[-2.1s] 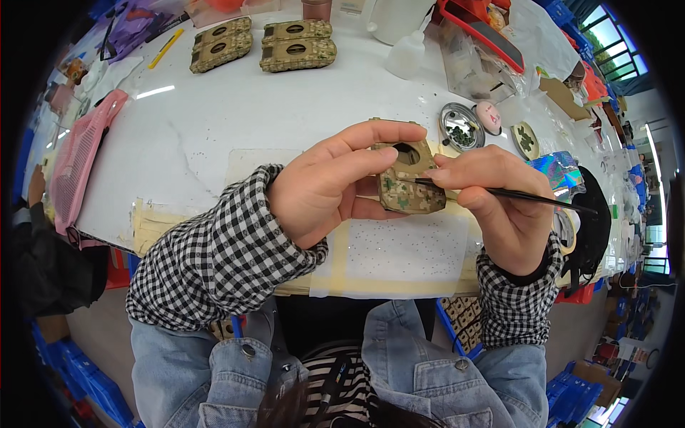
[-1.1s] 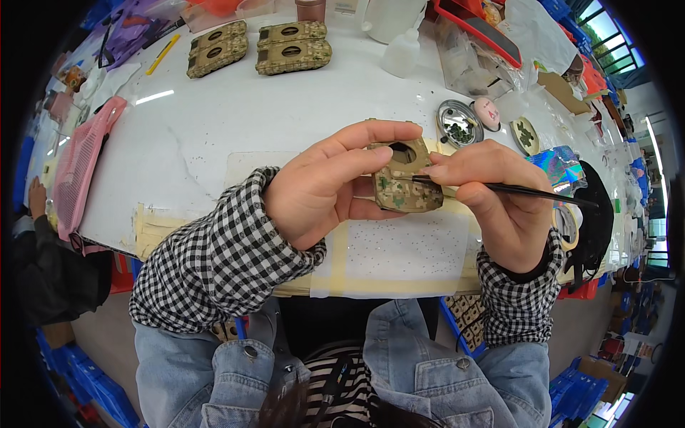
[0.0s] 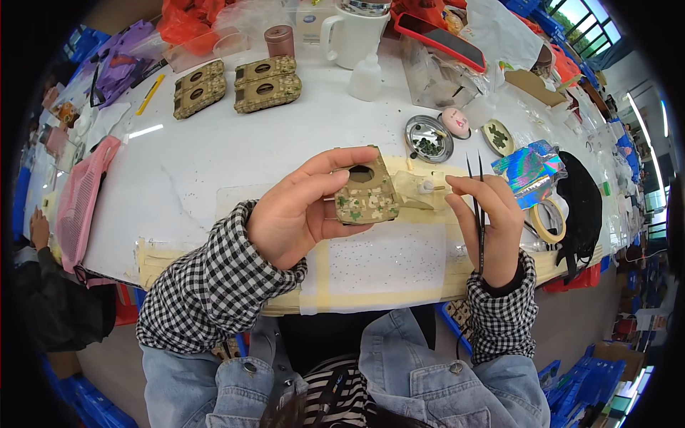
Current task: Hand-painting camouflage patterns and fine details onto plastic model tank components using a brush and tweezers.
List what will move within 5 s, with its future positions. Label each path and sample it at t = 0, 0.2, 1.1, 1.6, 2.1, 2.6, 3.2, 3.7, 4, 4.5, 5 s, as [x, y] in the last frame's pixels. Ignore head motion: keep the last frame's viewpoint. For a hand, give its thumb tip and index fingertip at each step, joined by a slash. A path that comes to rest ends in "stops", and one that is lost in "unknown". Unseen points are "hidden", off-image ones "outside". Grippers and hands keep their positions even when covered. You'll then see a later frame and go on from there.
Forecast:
black tweezers: [479, 216] [473, 210] [464, 207] [462, 207] [464, 205] [509, 200] [499, 231] [480, 233] [472, 233] stops
small needle applicator with cream handle: [409, 164] [409, 164] [417, 188] [414, 189] [415, 186] [469, 174] [411, 163] stops
left hand: [341, 168]/[371, 156] [342, 168]/[372, 157] [348, 173]/[378, 162] [351, 174]/[379, 164] [351, 174]/[380, 163] [349, 175]/[379, 163] [340, 167]/[363, 164] stops
right hand: [455, 197]/[459, 181] [447, 193]/[452, 180] [420, 189]/[423, 181] [417, 185]/[418, 182] [419, 182]/[419, 180] [478, 170]/[476, 167] [472, 226]/[490, 180] [459, 241]/[454, 239] [453, 240]/[451, 241] unknown

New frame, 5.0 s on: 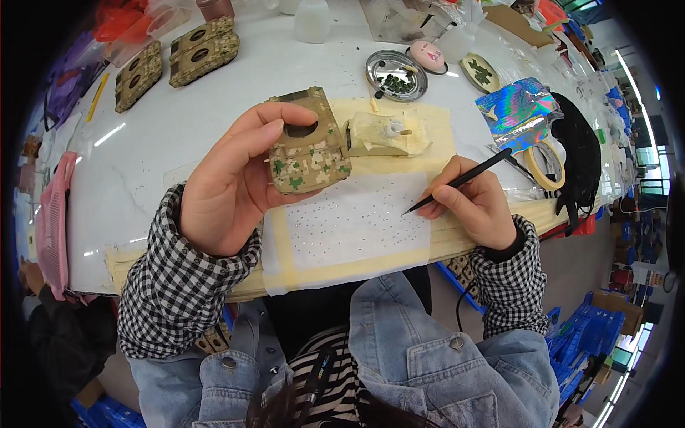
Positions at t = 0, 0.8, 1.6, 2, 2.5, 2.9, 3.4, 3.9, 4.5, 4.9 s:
camouflage model tank hull: [307, 144] [314, 148] [320, 148] stops
black tweezers: [459, 181] [491, 146] [436, 122] [436, 125] [437, 127] [437, 128] [437, 130] stops
left hand: [269, 120]/[306, 114] [280, 123]/[317, 120] [287, 129]/[325, 120] stops
right hand: [436, 191]/[435, 193] [479, 136]/[465, 143] [396, 129]/[394, 124] [398, 131]/[395, 124] [395, 133]/[391, 127] [400, 126]/[396, 126] [399, 128]/[397, 127] [392, 142]/[391, 132] [395, 141]/[392, 131] [397, 134]/[396, 133]

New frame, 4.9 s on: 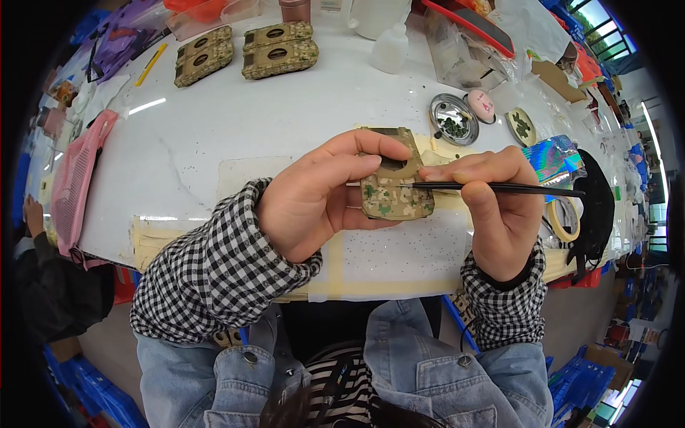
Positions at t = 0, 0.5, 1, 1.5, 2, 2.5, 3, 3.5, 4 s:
black tweezers: [497, 187] [497, 187] [497, 189] [497, 187] [496, 187] [497, 187] [497, 187] [496, 185] [546, 188]
right hand: [469, 181]/[464, 178] [472, 182]/[466, 178] [460, 187]/[460, 178] [472, 183]/[467, 177] [461, 186]/[460, 178] [460, 187]/[460, 177] [462, 186]/[460, 177] [466, 185]/[461, 178] [526, 179]/[516, 162]

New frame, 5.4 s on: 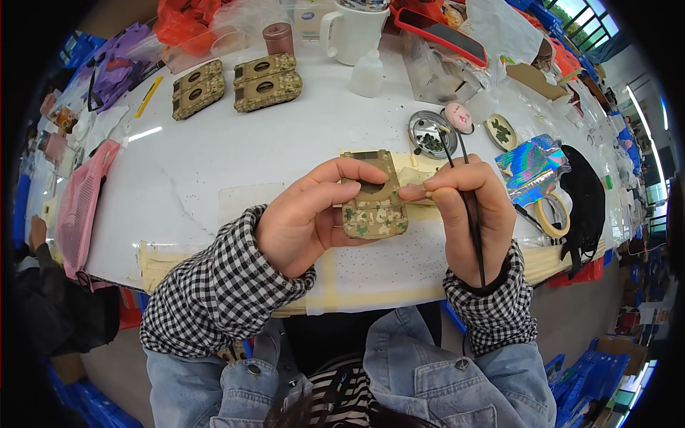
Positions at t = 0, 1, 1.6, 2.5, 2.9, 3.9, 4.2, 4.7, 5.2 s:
black tweezers: [471, 212] [482, 196] [509, 239] [478, 230] [478, 231] [480, 231] [489, 229] [487, 201] [469, 193]
small needle applicator with cream handle: [427, 194] [452, 161] [414, 159] stops
left hand: [351, 180]/[377, 176] [345, 175]/[371, 170] [340, 170]/[364, 164] unknown
right hand: [431, 189]/[432, 185] [458, 168]/[465, 165] [492, 229]/[502, 191] [458, 225]/[446, 225] [456, 227]/[445, 225] [459, 226]/[447, 225] [472, 222]/[457, 220] [459, 212]/[436, 196] [426, 204]/[416, 193]

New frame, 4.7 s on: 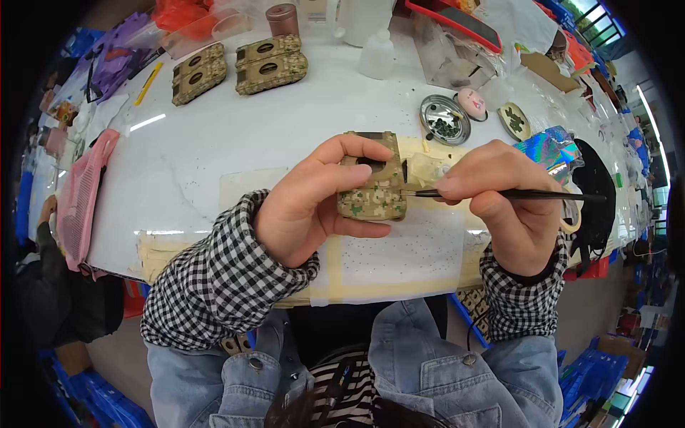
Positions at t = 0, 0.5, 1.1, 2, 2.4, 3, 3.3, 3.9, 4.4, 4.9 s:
black tweezers: [507, 195] [486, 185] [484, 190] [484, 191] [482, 193] [482, 193] [481, 188] [476, 177] stops
left hand: [361, 161]/[384, 150] [366, 184]/[385, 151] [368, 184]/[386, 151] [368, 184]/[386, 152] [374, 178]/[384, 156] [375, 183]/[383, 156] [376, 182]/[383, 156] [369, 172]/[380, 152] [365, 179]/[382, 154] [364, 179]/[380, 153]
right hand: [477, 206]/[450, 186] [439, 195]/[428, 182] [432, 202]/[424, 183] [431, 206]/[424, 183] [431, 207]/[420, 185] [431, 207]/[420, 185] [444, 198]/[427, 182] [450, 173]/[427, 174] [446, 174]/[426, 175] [443, 174]/[424, 173]

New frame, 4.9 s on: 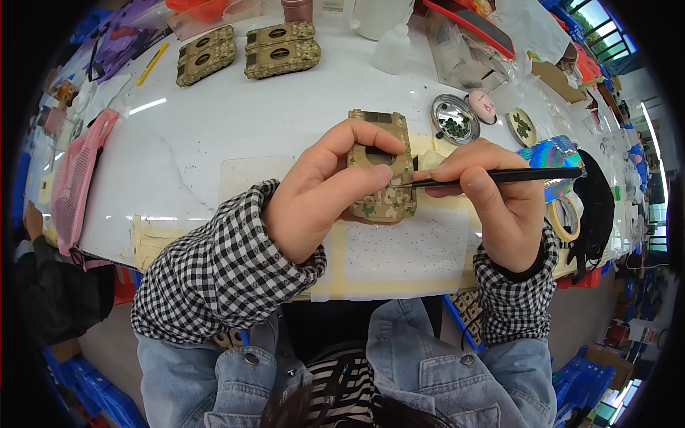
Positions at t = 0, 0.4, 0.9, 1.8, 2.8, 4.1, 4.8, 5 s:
camouflage model tank hull: [380, 168] [380, 168] [379, 168] [379, 168] [377, 168] [375, 168] [379, 156] [382, 154]
black tweezers: [495, 177] [494, 180] [494, 183] [494, 190] [492, 191] [500, 174] [531, 176] [538, 188]
left hand: [381, 172]/[397, 148] [381, 168]/[395, 147] [381, 165]/[395, 146] [386, 187]/[396, 147] [377, 187]/[391, 147] [371, 160]/[393, 143] [356, 120]/[389, 126] [354, 117]/[388, 122]

